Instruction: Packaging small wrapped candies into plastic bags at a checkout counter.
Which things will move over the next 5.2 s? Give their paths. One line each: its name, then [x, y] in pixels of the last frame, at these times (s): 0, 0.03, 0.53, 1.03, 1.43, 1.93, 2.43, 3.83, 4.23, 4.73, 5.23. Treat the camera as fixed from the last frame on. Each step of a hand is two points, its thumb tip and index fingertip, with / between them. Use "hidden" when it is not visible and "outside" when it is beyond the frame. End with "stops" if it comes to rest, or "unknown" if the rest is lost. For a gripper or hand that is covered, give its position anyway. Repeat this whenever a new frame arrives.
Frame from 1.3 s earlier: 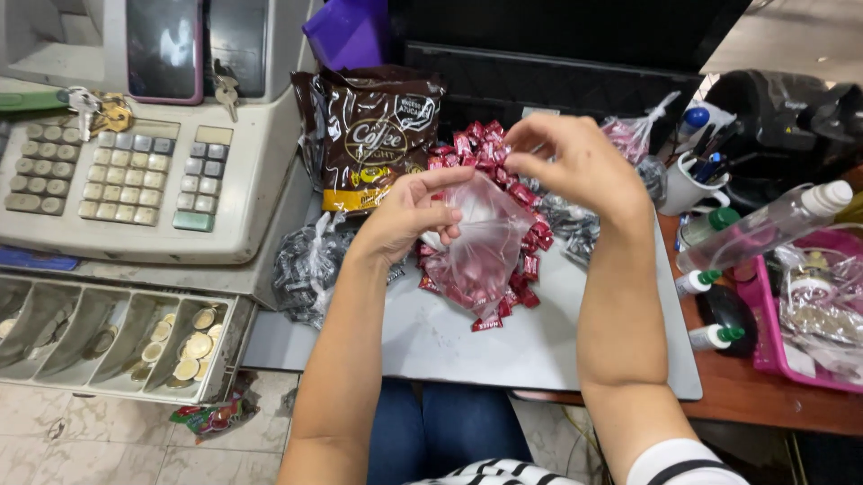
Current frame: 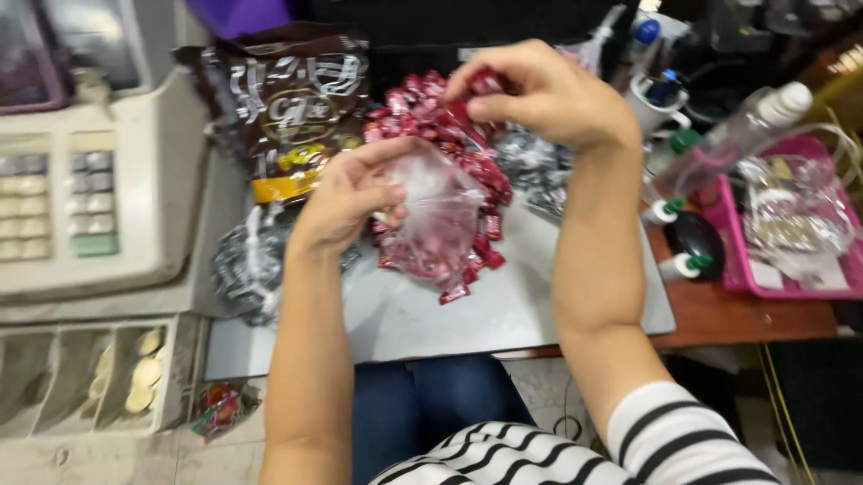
small clear plastic bag for red candies: [436, 222] [436, 224] [443, 226] [444, 227] [446, 230] [446, 227] [447, 219] [372, 319] [381, 308] [448, 388] [446, 374]
handful of red wrapped candies: [485, 89] [479, 96] [434, 127] [429, 133] [426, 138] hidden hidden hidden hidden hidden hidden
left hand: [409, 196]/[418, 145] [410, 197]/[419, 145] [409, 194]/[413, 138] [407, 199]/[413, 144] [408, 197]/[414, 146] [409, 197]/[414, 147] [412, 223]/[410, 162] [394, 347]/[408, 366] [401, 363]/[413, 372] [433, 403]/[452, 395] [427, 384]/[443, 377]
right hand: [466, 110]/[451, 99] [464, 118]/[447, 108] [433, 130]/[412, 127] [424, 145]/[406, 144] [420, 150]/[414, 157] [434, 175]/[418, 160] [432, 201]/[415, 163] [467, 385]/[483, 418] [440, 391]/[427, 383] [448, 385]/[441, 388] [439, 396]/[460, 369]

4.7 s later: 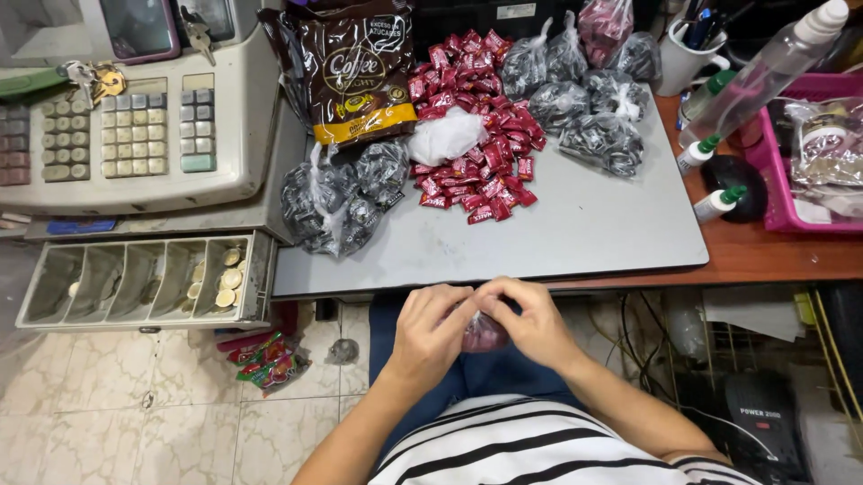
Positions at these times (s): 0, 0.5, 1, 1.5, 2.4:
small clear plastic bag for red candies: [483, 331] [481, 321] [488, 311] [507, 327] [573, 177]
left hand: [466, 305]/[483, 297] [462, 298]/[475, 291] [476, 301]/[476, 309] [497, 317]/[492, 305] [431, 479]/[422, 484]
right hand: [480, 300]/[474, 302] [472, 314]/[491, 288] [479, 297]/[476, 294] [514, 280]/[513, 288] [573, 418]/[551, 394]

